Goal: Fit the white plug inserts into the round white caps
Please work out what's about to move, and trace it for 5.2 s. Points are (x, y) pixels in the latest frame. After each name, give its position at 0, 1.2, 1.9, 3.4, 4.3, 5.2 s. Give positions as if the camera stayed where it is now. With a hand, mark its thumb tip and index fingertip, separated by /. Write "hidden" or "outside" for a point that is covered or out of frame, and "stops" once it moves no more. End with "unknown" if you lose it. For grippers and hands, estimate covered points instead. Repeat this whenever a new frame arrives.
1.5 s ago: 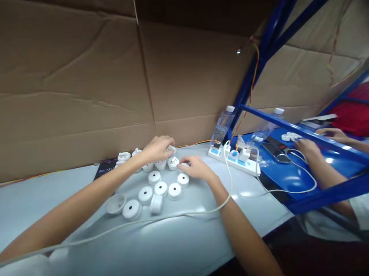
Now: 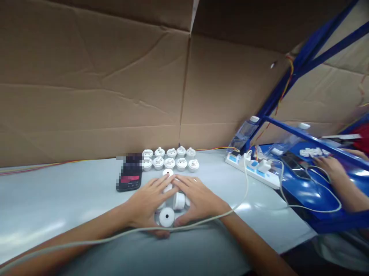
round white cap: (167, 217) (149, 242) (146, 243) (140, 252) stops
round white cap: (168, 174) (135, 206) (133, 207) stops
round white cap: hidden (148, 216) (145, 217) (142, 220) stops
round white cap: hidden (132, 233) hidden (126, 243) stops
round white cap: (179, 201) (162, 216) (159, 210) (157, 179) (147, 193) hidden
left hand: (167, 237)/(181, 187) (136, 253)/(152, 232) (140, 258)/(146, 244) unknown
right hand: (175, 229)/(170, 178) (154, 234)/(150, 213) (156, 230)/(156, 203) (165, 199)/(160, 181) (149, 205)/(142, 193) (155, 248)/(144, 201)

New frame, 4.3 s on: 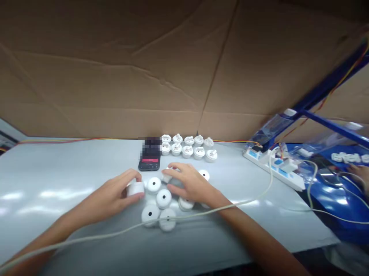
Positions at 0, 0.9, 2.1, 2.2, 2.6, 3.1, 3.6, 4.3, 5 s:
round white cap: (135, 189) hidden (139, 184) (139, 184) (143, 180) (145, 177) hidden hidden (139, 177)
round white cap: (154, 185) (155, 184) (152, 182) (160, 177) (160, 177) (160, 177) (154, 178) stops
round white cap: (164, 198) (164, 198) (164, 198) (165, 195) (163, 189) (174, 178) (168, 178) stops
round white cap: (150, 215) (150, 215) hidden hidden hidden (133, 192) hidden hidden hidden
round white cap: (168, 175) hidden (176, 186) hidden hidden hidden hidden (184, 178) (184, 178)
round white cap: (186, 202) (186, 201) hidden hidden hidden hidden hidden (199, 183) (200, 191)
round white cap: hidden hidden (205, 180) (205, 180) (205, 180) (205, 180) (205, 180) (214, 191) (219, 193)
left hand: (141, 195)/(141, 184) (153, 234)/(164, 187) (148, 188)/(148, 172) (145, 187)/(147, 173) (140, 187)/(145, 182) (143, 187)/(148, 176) (143, 191)/(154, 176) (142, 191)/(155, 176) (144, 190)/(151, 174)
right hand: (169, 186)/(163, 174) (176, 223)/(165, 181) (171, 215)/(165, 181) (168, 205)/(163, 184) (169, 202)/(161, 186) (177, 187)/(175, 179) (175, 191)/(167, 175) (202, 175)/(199, 169) (208, 160)/(207, 155)

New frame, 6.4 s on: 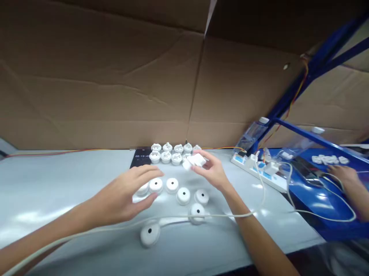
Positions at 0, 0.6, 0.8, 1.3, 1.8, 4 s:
white plug insert: (189, 163) (160, 182) (158, 184) (160, 187) (164, 179) (206, 153)
round white cap: (141, 188) (126, 182) stops
round white cap: (199, 159) (173, 180) (169, 185) (171, 186) (175, 179) (207, 149)
left hand: (154, 194)/(163, 179) (163, 187)/(162, 180) (161, 178)/(159, 187) (158, 196)/(169, 185) (164, 190)/(162, 165) (152, 184)/(153, 188)
right hand: (191, 167)/(192, 155) (172, 192)/(169, 173) (171, 198)/(166, 179) (172, 179)/(167, 187) (172, 181)/(172, 176) (204, 157)/(207, 147)

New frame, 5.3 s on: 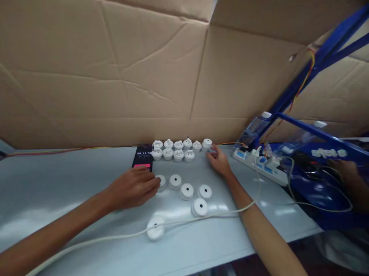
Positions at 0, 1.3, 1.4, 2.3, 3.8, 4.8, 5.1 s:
white plug insert: (189, 156) (184, 162) (182, 160) (180, 162) (180, 159) (183, 163) (185, 160)
round white cap: (205, 192) (200, 157) (193, 162) (188, 163) (189, 163) (192, 164) (193, 163)
left hand: (157, 182)/(155, 188) (186, 169)/(188, 157) (187, 169)/(184, 154) (186, 148)/(180, 161) (188, 154)/(183, 158) (183, 169)/(188, 164) (187, 156)/(184, 154)
right hand: (207, 153)/(210, 146) (200, 165)/(200, 152) (192, 170)/(195, 158) (191, 173)/(186, 168) (183, 172)/(188, 158) (192, 156)/(186, 168) (193, 156)/(186, 165)

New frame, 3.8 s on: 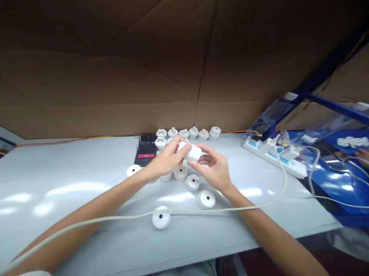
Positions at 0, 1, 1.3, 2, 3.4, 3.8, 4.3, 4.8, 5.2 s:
white plug insert: (204, 135) (204, 135) (204, 135) (204, 135) (188, 140) (160, 164) (162, 174) (164, 175) (165, 176)
white plug insert: (184, 150) (188, 154) (190, 151) (192, 150) (222, 148) stops
round white cap: (180, 172) (180, 172) (180, 172) (180, 172) (182, 172) (186, 162) (176, 174) (178, 175) (180, 174)
round white cap: (195, 153) (199, 155) (200, 155) (202, 152) (225, 143) stops
left hand: (194, 144)/(189, 148) (188, 161)/(194, 155) (193, 147)/(189, 144) (191, 157)/(194, 140) (191, 140)/(186, 133) (166, 169)/(161, 154) (171, 182)/(165, 165) (174, 181)/(165, 170) (174, 184)/(168, 172)
right hand: (189, 163)/(194, 148) (199, 147)/(192, 158) (200, 146)/(192, 156) (201, 144)/(198, 153) (185, 178)/(183, 162) (189, 171)/(188, 159) (179, 183)/(172, 173) (175, 184)/(174, 171) (175, 180)/(176, 170)

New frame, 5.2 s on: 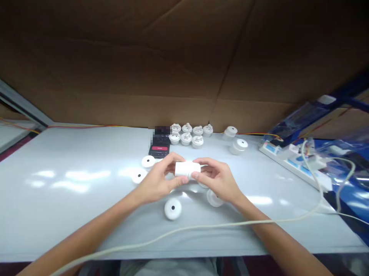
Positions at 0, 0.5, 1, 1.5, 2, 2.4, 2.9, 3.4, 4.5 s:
white plug insert: (182, 169) (183, 173) (182, 168) (186, 170) (223, 151) (225, 150) hidden hidden (216, 137)
white plug insert: (208, 130) (208, 130) (208, 130) (208, 130) (208, 130) (208, 130) (208, 130) (207, 131) (182, 161)
round white cap: (195, 170) (195, 171) (195, 170) (198, 170) (228, 146) (229, 144) hidden hidden (218, 132)
left hand: (191, 179)/(184, 166) (189, 181)/(185, 170) (186, 164)/(184, 164) (184, 180)/(190, 171) (182, 180)/(186, 175) (181, 180)/(183, 178) (180, 180)/(181, 179) (179, 181)/(180, 181) (180, 169)/(180, 159)
right hand: (191, 174)/(192, 165) (193, 173)/(192, 165) (191, 178)/(194, 163) (197, 168)/(195, 162) (222, 148)/(223, 143) (223, 148)/(224, 142) unknown

